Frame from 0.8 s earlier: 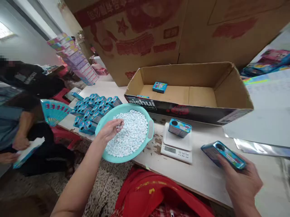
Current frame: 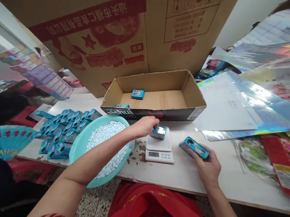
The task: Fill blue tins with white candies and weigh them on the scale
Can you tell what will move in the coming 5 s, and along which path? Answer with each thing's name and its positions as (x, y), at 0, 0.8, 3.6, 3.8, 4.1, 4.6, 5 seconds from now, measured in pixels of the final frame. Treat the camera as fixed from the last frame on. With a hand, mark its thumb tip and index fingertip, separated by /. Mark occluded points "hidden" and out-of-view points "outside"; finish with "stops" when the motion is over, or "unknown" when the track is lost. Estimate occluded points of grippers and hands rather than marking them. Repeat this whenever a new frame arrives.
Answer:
blue candy tin: (158, 132) (158, 132) (89, 108) stops
blue candy tin: (194, 148) (194, 148) hidden (181, 142) (162, 137) stops
left hand: (151, 127)/(154, 129) (122, 132)/(121, 132) (90, 108)/(87, 107) (88, 106)/(84, 104) (113, 134)/(113, 130) (102, 135)/(103, 135) (93, 135)/(94, 139)

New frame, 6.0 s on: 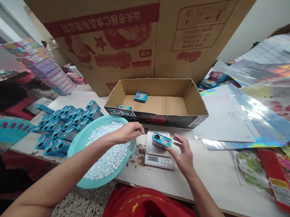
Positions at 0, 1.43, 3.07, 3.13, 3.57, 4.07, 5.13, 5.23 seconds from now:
blue candy tin: (162, 142) (98, 100) (99, 107) stops
blue candy tin: (125, 108) (125, 108) (128, 94) (127, 99) (134, 132) (148, 143) (97, 142) (98, 140)
left hand: (141, 133)/(142, 136) (98, 98)/(94, 98) (124, 92)/(122, 87) (123, 93)/(123, 91) (131, 120)/(134, 125) (114, 138)/(111, 137) (75, 124)/(81, 127) (75, 123)/(80, 127)

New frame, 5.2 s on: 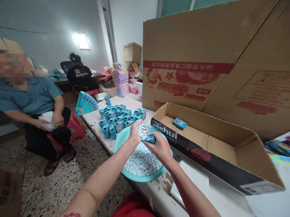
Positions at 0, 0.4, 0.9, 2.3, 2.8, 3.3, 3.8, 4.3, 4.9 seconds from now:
blue candy tin: (149, 139) (150, 140) (151, 139) (158, 138) (158, 140) (149, 140) (150, 138) (150, 139) (151, 141)
left hand: (143, 119)/(142, 123) (148, 121)/(145, 121) (151, 119)/(147, 121) (150, 146)/(147, 142) (148, 135)/(144, 136) (146, 119)/(142, 123) (150, 117)/(146, 124) (152, 119)/(147, 122) (155, 119)/(148, 122)
right hand: (145, 142)/(148, 136) (146, 143)/(149, 136) (145, 140)/(149, 135) (155, 137)/(158, 133) (155, 138)/(159, 134) (144, 142)/(148, 136) (145, 141)/(149, 135) (146, 141)/(150, 135) (147, 142)/(151, 137)

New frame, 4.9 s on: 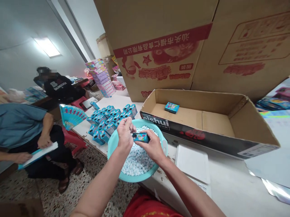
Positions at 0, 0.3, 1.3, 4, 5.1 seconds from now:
blue candy tin: (140, 137) (142, 136) (151, 135) (197, 156) (197, 156)
blue candy tin: (172, 107) (172, 107) (172, 107) (169, 100) (213, 138)
left hand: (135, 116)/(131, 120) (134, 116)/(132, 119) (136, 133)/(134, 139) (169, 94)/(172, 87) (149, 138)/(145, 135)
right hand: (136, 141)/(139, 133) (137, 139)/(140, 132) (146, 136)/(150, 130) (203, 157)/(207, 151) (225, 135)/(222, 134)

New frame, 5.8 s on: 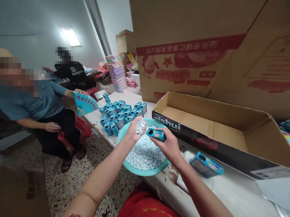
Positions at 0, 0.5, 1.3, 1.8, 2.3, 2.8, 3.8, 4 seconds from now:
blue candy tin: (156, 134) (150, 136) (152, 135) (152, 135) (155, 136) (166, 133) (151, 136) (151, 134)
left hand: (144, 117)/(143, 121) (146, 115)/(142, 119) (150, 113)/(147, 120) (147, 113)/(147, 122) (140, 112)/(144, 121) (153, 142)/(149, 143) (146, 114)/(143, 120) (148, 115)/(145, 119)
right hand: (151, 137)/(155, 131) (146, 138)/(149, 133) (149, 137)/(151, 131) (148, 138)/(150, 132) (152, 136)/(155, 131) (162, 133)/(166, 128) (147, 138)/(149, 132) (147, 138)/(150, 132)

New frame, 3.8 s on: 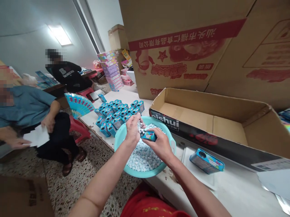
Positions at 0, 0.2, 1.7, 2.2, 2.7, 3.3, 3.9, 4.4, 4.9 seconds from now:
blue candy tin: (207, 162) (207, 162) (207, 162) (207, 162) (209, 159) (157, 133) (159, 130) (206, 153) (212, 163)
blue candy tin: (148, 136) (148, 134) (246, 179) (266, 207) (271, 208) stops
left hand: (142, 113)/(139, 119) (144, 114)/(140, 118) (139, 128)/(138, 128) (154, 133)/(150, 135) (159, 138)/(157, 136) (145, 124)/(151, 124) (146, 127)/(149, 126) (141, 130)/(141, 127) (146, 130)/(148, 130)
right hand: (144, 138)/(146, 131) (144, 138)/(147, 131) (240, 181)/(254, 173) (262, 202)/(280, 206) (210, 167)/(224, 160) (161, 133)/(158, 128) (161, 132)/(159, 127) (205, 155)/(212, 150) (229, 177)/(246, 172)

